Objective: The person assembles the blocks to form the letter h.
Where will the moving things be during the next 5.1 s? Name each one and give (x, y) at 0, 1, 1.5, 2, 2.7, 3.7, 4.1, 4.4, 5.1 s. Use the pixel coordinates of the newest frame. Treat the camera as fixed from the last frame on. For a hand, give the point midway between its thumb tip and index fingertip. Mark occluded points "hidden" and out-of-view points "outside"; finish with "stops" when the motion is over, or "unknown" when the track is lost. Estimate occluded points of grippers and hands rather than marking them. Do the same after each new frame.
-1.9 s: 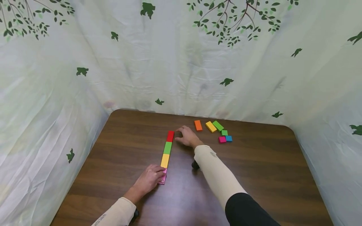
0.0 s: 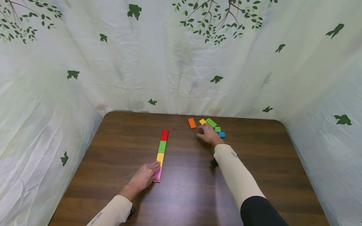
orange rectangular block: (192, 123) (192, 123) (190, 124) (189, 126) (193, 139) (192, 162) (190, 168) (189, 170) (190, 172)
right hand: (192, 132) (187, 124) (185, 125) (184, 127) (188, 139) (186, 162) (185, 168) (184, 171) (184, 173)

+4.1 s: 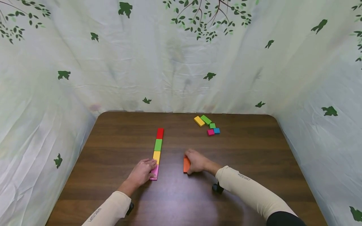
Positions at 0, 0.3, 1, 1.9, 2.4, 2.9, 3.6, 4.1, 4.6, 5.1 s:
yellow rectangular block: (199, 121) (199, 121) (199, 121) (199, 121) (199, 121) (197, 121) (197, 123) (195, 124) (193, 131) (192, 141)
right hand: (181, 165) (180, 168) (181, 170) (191, 140) (194, 124) (192, 122) (192, 121) (189, 125) (187, 131) (185, 141)

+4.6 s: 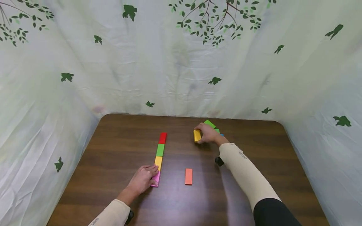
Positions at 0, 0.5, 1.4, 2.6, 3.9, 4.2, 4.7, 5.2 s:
yellow rectangular block: (197, 136) (195, 146) (191, 157) (190, 161) stops
right hand: (191, 136) (188, 146) (184, 157) (183, 161) stops

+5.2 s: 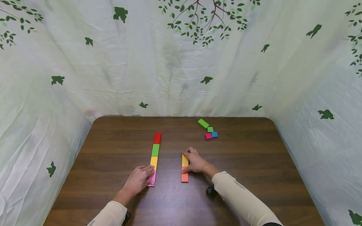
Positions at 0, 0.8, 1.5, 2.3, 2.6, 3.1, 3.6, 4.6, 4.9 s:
green rectangular block: (203, 124) (203, 124) (203, 124) (203, 124) (200, 124) (199, 125) (195, 128) (185, 139) (181, 142)
right hand: (176, 162) (177, 164) (180, 156) (195, 127) (195, 126) (194, 128) (190, 129) (180, 140) (177, 143)

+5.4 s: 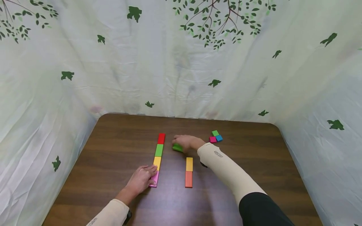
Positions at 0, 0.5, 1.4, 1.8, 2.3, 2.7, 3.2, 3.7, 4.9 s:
green rectangular block: (178, 148) (174, 150) (170, 152) stops
right hand: (173, 149) (169, 151) (165, 153) (163, 152) (164, 150) (163, 150) (163, 151) (164, 150) (206, 140)

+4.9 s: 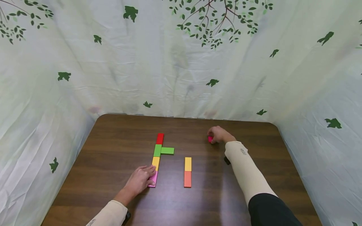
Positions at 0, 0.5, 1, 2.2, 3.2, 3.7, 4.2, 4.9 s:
small magenta square block: (210, 139) (210, 139) (206, 140) (192, 147) (182, 152) (180, 152) stops
right hand: (205, 139) (206, 140) (201, 141) (186, 147) (177, 152) (174, 152) (172, 152) (171, 152)

